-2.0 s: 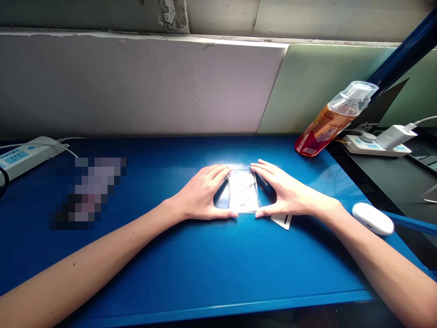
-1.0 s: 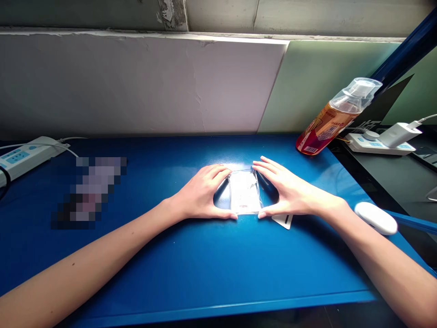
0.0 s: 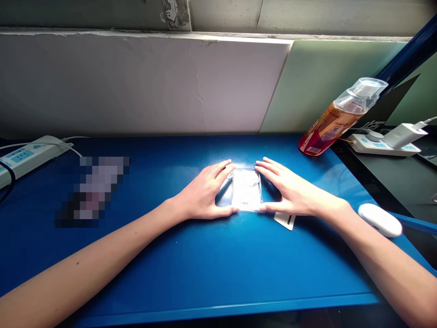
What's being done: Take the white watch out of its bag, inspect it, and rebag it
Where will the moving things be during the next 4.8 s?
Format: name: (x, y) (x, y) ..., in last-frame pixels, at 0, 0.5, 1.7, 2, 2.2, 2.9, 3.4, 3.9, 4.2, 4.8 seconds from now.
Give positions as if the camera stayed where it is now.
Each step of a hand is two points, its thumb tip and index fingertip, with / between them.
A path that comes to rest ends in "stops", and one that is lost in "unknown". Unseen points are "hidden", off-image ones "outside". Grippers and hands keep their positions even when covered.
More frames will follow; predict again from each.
small clear plastic bag with white label: (247, 190) (240, 183) (242, 182) (244, 183) (244, 183) (244, 183) (244, 184) (244, 183) (244, 181) (245, 176)
left hand: (237, 212)/(238, 169) (229, 187)/(231, 168) (238, 206)/(231, 174) (234, 208)/(229, 174) (236, 208)/(229, 175) (236, 205)/(226, 176) (236, 208)/(227, 176) (235, 204)/(228, 176) (235, 202)/(233, 176) (228, 186)/(232, 179)
right hand: (259, 213)/(255, 169) (261, 196)/(267, 193) (260, 204)/(255, 170) (262, 203)/(258, 170) (262, 204)/(257, 170) (263, 204)/(258, 171) (263, 203)/(257, 171) (263, 202)/(256, 172) (262, 200)/(254, 176) (267, 185)/(259, 178)

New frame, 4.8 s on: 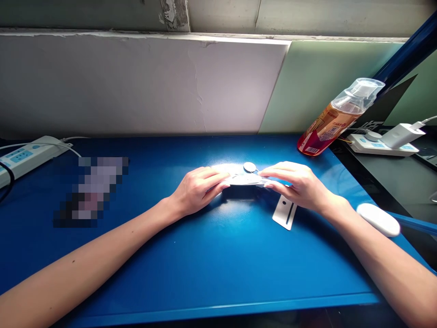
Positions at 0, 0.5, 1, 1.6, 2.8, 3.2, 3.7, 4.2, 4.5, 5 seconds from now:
small clear plastic bag with white label: (243, 176) (241, 176) (246, 180) (243, 184) stops
left hand: (227, 186)/(231, 179) (227, 184)/(228, 184) (237, 203)/(242, 168) (233, 200)/(235, 175) (236, 203)/(236, 177) (236, 202)/(235, 178) (234, 201)/(235, 180) (231, 201)/(234, 180) (228, 200)/(229, 178) (236, 200)/(231, 172)
right hand: (265, 184)/(258, 178) (268, 179)/(263, 175) (270, 170)/(264, 167) (255, 200)/(250, 174) (258, 189)/(251, 175) (260, 187)/(250, 180) (260, 186)/(250, 176) (264, 183)/(249, 171) (262, 183)/(252, 177) (258, 186)/(250, 179)

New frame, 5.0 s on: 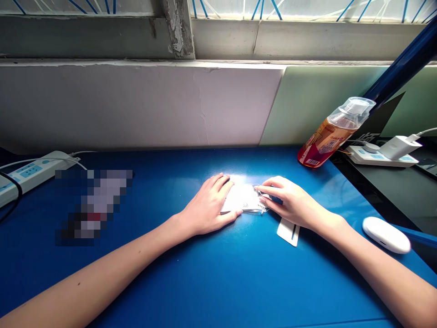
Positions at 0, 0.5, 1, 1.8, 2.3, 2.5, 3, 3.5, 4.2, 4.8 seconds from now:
right hand: (262, 199)/(254, 192) (259, 204)/(253, 193) (259, 203)/(254, 198) (260, 204)/(254, 194) (259, 202)/(257, 194) (261, 201)/(259, 194) (258, 202)/(254, 193) (267, 203)/(265, 193) (264, 204)/(264, 195) (265, 198)/(257, 191)

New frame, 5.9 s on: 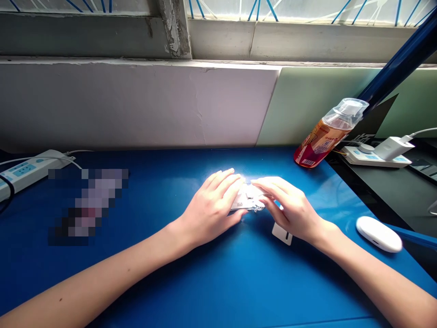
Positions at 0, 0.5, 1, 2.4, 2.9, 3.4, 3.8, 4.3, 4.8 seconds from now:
white wristwatch: (251, 187) (272, 195) (245, 177) (243, 178) stops
left hand: (245, 208)/(248, 185) (252, 216)/(259, 220) (254, 189)/(271, 212) (248, 193)/(268, 207) (249, 192)/(267, 208) (248, 192)/(267, 207) (250, 192)/(267, 207) (251, 196)/(267, 207) (249, 193)/(259, 200)
right hand: (262, 199)/(249, 186) (269, 200)/(269, 202) (247, 135)/(222, 151) (245, 146)/(220, 159) (247, 144)/(219, 157) (245, 145)/(220, 159) (245, 148)/(218, 163) (242, 157)/(217, 163) (240, 147)/(239, 157)

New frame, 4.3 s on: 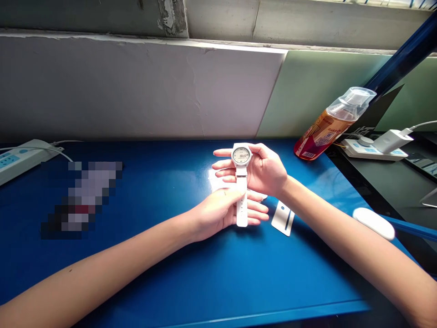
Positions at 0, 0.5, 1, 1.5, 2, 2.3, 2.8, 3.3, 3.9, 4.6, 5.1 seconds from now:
white wristwatch: (241, 174) (242, 171) (247, 171) (245, 171) (245, 171) (245, 172) (260, 155) (239, 167) (245, 177) (246, 183) (246, 182)
left hand: (251, 188)/(268, 199) (250, 185)/(260, 193) (257, 194)/(268, 196) (255, 194)/(269, 197) (254, 195)/(269, 196) (255, 196)/(268, 197) (255, 191)/(272, 202) (257, 185)/(258, 182) (263, 192)/(268, 201) (260, 195)/(267, 207) (260, 191)/(266, 204)
right hand: (243, 148)/(217, 154) (242, 137)/(240, 148) (237, 150)/(222, 146) (243, 141)/(219, 150) (252, 132)/(221, 148) (249, 138)/(218, 150) (270, 111)/(255, 127) (237, 150)/(224, 153) (247, 133)/(221, 146) (251, 126)/(218, 151) (254, 121)/(218, 149)

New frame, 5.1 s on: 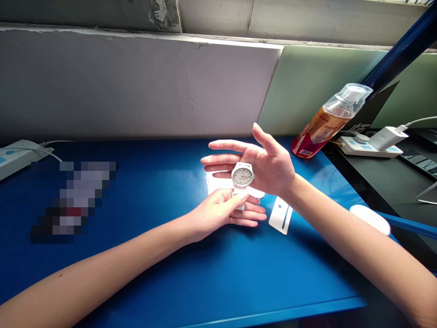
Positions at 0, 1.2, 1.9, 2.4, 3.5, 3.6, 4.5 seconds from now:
small clear plastic bag with white label: (225, 184) (225, 184) (240, 185) stops
white wristwatch: (242, 181) (242, 186) (261, 176) (254, 180) (249, 184) (249, 185) (246, 187)
left hand: (256, 191)/(262, 204) (239, 195)/(244, 175) (234, 196)/(235, 177) (232, 198)/(236, 179) stops
right hand: (249, 119)/(213, 148) (253, 185)/(246, 178) (271, 171)/(267, 171) (257, 179)/(253, 176) (258, 189)/(251, 185) (254, 191)/(250, 187) (256, 195)/(243, 169)

